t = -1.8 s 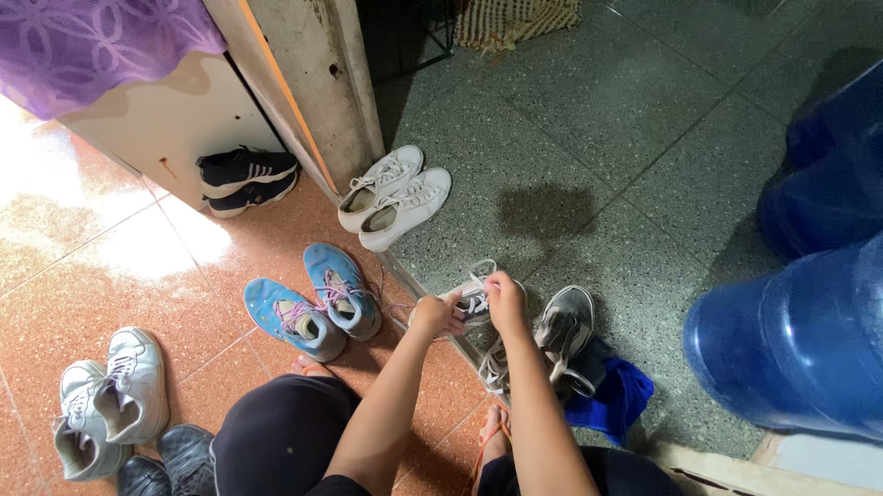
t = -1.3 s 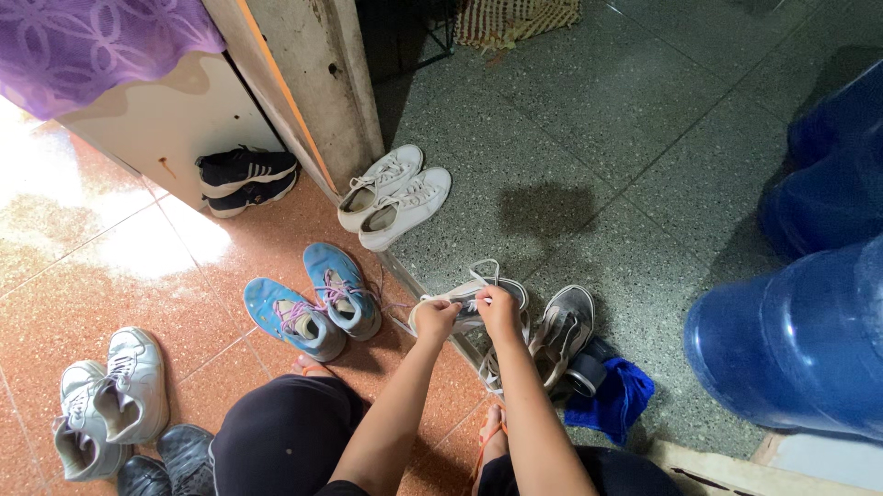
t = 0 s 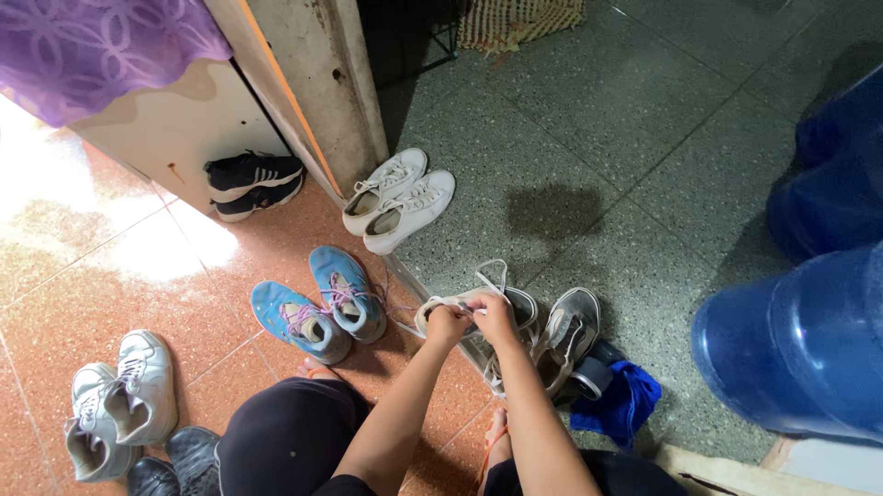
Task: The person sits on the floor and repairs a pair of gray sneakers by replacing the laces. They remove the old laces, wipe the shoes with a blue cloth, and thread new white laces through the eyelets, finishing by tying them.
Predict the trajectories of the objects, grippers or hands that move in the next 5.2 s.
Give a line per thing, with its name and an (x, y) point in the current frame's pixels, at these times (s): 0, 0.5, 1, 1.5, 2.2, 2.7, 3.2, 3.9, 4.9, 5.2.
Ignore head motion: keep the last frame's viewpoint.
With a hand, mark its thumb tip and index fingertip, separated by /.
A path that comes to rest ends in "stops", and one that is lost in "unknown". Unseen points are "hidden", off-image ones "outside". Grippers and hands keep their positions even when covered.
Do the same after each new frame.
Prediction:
white shoelace: (477, 295) (477, 296) (474, 297) (415, 301) (475, 285) (454, 286) (448, 295) (471, 300) stops
left hand: (471, 319)/(466, 317) (470, 319)/(461, 313) (453, 304)/(453, 306) (306, 259)/(278, 261) (465, 314)/(467, 314) (435, 299)/(434, 298) (467, 322)/(464, 320) (471, 315)/(471, 314) (456, 323)/(465, 311) (465, 323)/(460, 321)
right hand: (476, 309)/(471, 301) (476, 307)/(481, 304) (474, 310)/(475, 303) (481, 312)/(494, 292) (496, 310)/(496, 298) (502, 306)/(499, 298) (526, 300)/(526, 298) (491, 305)/(487, 297) (478, 318)/(479, 312) (479, 318)/(480, 312)

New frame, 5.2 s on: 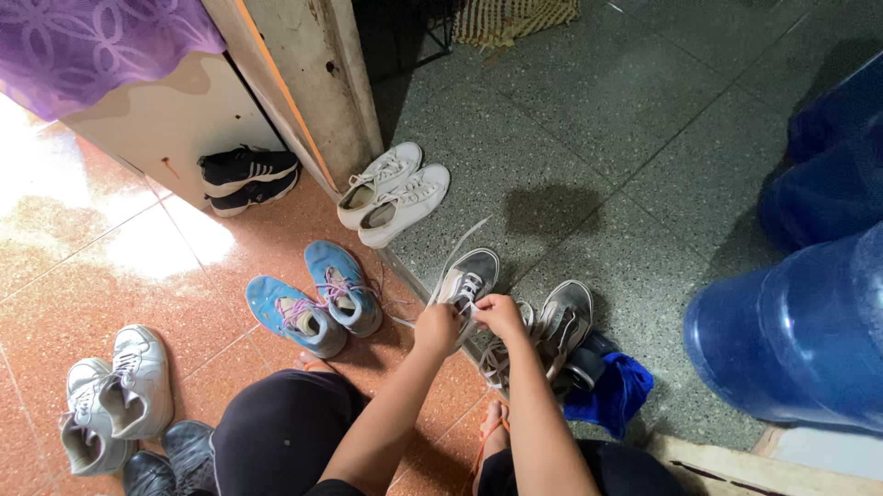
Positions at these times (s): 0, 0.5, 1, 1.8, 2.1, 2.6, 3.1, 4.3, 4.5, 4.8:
gray sneaker: (465, 292) (464, 298) (463, 297) (455, 314) (455, 314) (455, 314) (467, 292) (469, 286) (471, 288) (476, 289)
white shoelace: (466, 296) (458, 296) (460, 295) (478, 281) (496, 274) (472, 301) (501, 304) (473, 292) stops
left hand: (460, 318)/(455, 317) (447, 324)/(435, 329) (435, 313)/(432, 306) (476, 292)/(478, 293) (442, 284)/(445, 286) (474, 283)/(479, 277) (464, 304)/(459, 313) (470, 311)/(468, 297) stops
right hand: (474, 313)/(476, 307) (472, 317)/(476, 308) (473, 315)/(475, 309) (500, 263)/(492, 259) (567, 248)/(564, 239) (476, 292)/(471, 277) (552, 250)/(552, 242) (479, 299)/(481, 300) stops

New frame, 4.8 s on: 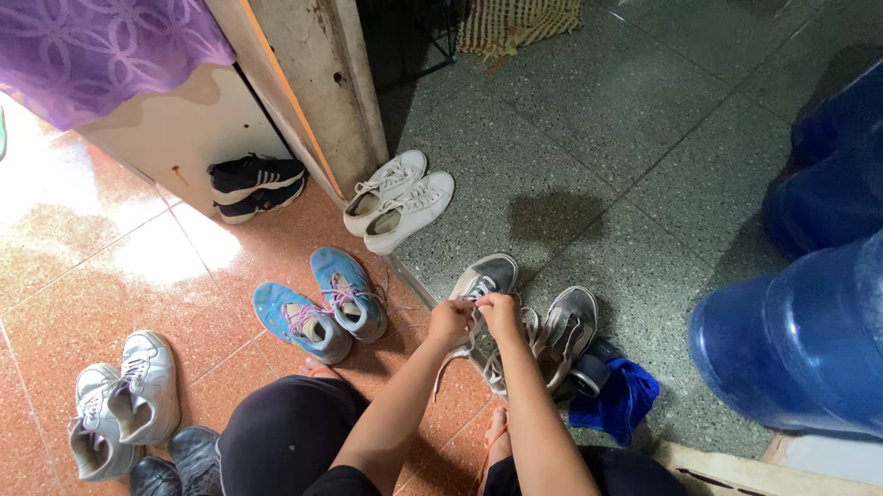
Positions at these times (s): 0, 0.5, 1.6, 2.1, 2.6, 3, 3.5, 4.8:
left hand: (466, 316)/(474, 307) (460, 313)/(467, 311) (465, 308)/(466, 301) (443, 323)/(438, 322) (471, 309)/(467, 299) (463, 305)/(468, 300) (465, 304)/(469, 299) (460, 286)/(465, 295)
right hand: (480, 308)/(479, 303) (467, 320)/(480, 301) (487, 316)/(495, 313) (487, 313)/(496, 314) (489, 300)/(486, 299) (481, 303)/(482, 302) (491, 294)/(493, 291) (489, 315)/(498, 314)

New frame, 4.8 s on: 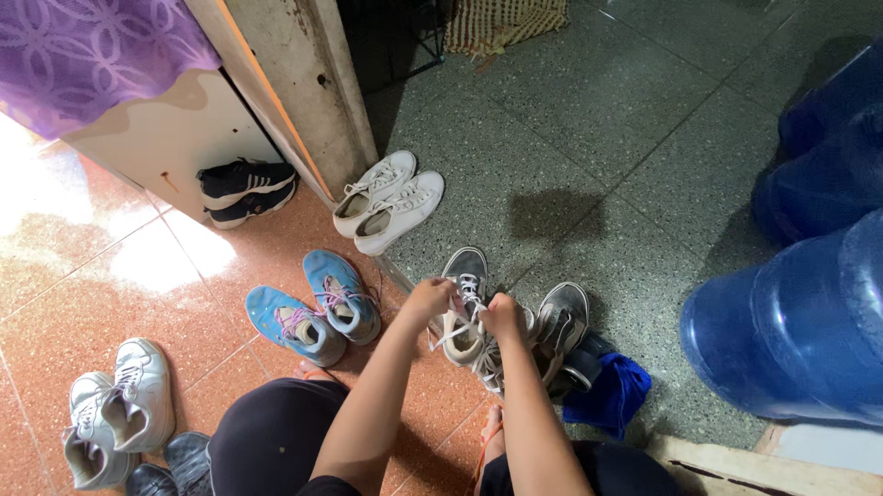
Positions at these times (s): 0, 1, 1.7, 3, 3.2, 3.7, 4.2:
white shoelace: (465, 300) (479, 269) (463, 283) (432, 267) (425, 276) (463, 281) (463, 282)
left hand: (452, 284)/(457, 293) (457, 273)/(458, 270) (410, 272)/(413, 268) (406, 203)/(406, 198) (417, 215)/(415, 210) (464, 287)/(463, 282) (465, 293)/(463, 289)
right hand: (483, 312)/(492, 311) (508, 258)/(505, 254) (490, 279)/(491, 274) (470, 311)/(476, 306) (485, 293)/(487, 295) (477, 303)/(478, 311) (478, 306)/(476, 305)

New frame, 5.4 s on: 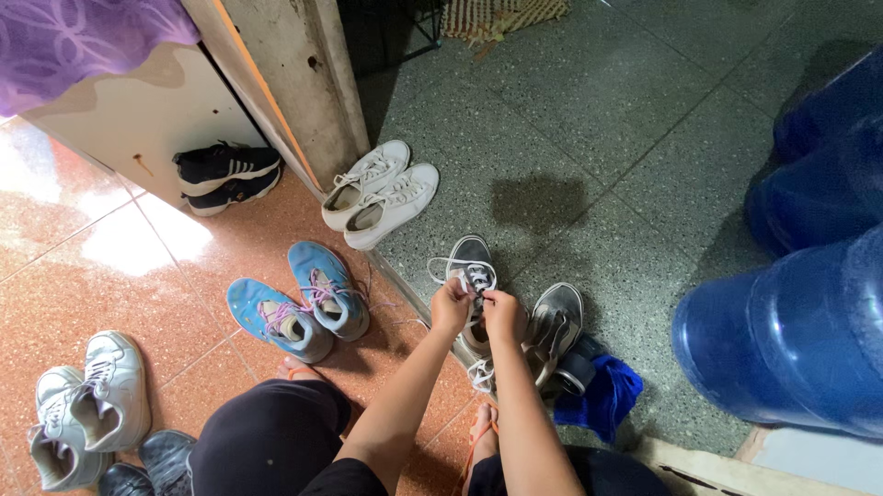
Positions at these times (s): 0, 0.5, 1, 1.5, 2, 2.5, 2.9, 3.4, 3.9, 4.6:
white shoelace: (466, 280) (464, 278) (470, 282) (486, 304) (467, 300) (464, 291) stops
left hand: (471, 296)/(468, 293) (467, 308)/(466, 293) (455, 301)/(455, 287) (463, 294)/(467, 288) (449, 323)/(455, 318) (447, 304)/(458, 290) (449, 300)/(450, 286) (443, 299)/(452, 288) (445, 294)/(440, 300) (455, 305)/(453, 300)
right hand: (487, 299)/(484, 294) (482, 302)/(483, 301) (481, 306)/(481, 309) (536, 325)/(534, 330) (488, 335)/(490, 330) (482, 298)/(479, 292) (467, 302)/(471, 299) (463, 318)/(467, 315) (467, 304)/(472, 284) (470, 309)/(478, 284)

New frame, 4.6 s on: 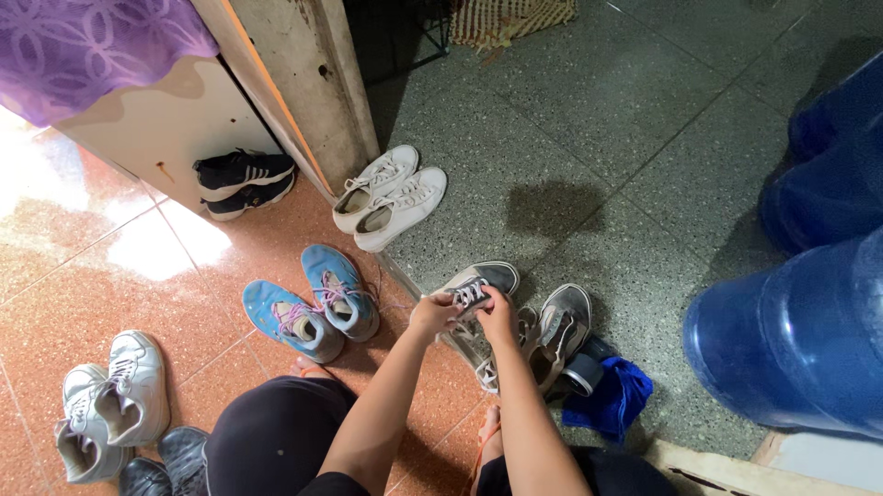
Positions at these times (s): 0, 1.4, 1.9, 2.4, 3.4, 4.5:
gray sneaker: (472, 295) (468, 295) (453, 305) (453, 305) (461, 292) (465, 292)
white shoelace: (465, 296) (440, 303) (454, 278) (462, 278) (447, 289) (445, 299)
left hand: (461, 307)/(459, 302) (440, 308)/(440, 307) (450, 255)/(444, 265) (440, 264)/(438, 268) (442, 306)/(445, 301) (447, 314)/(447, 312)
right hand: (476, 311)/(483, 287) (459, 310)/(459, 301) (487, 270)/(476, 273) (498, 273)/(498, 268) (462, 295)/(467, 294) (459, 298)/(457, 296)

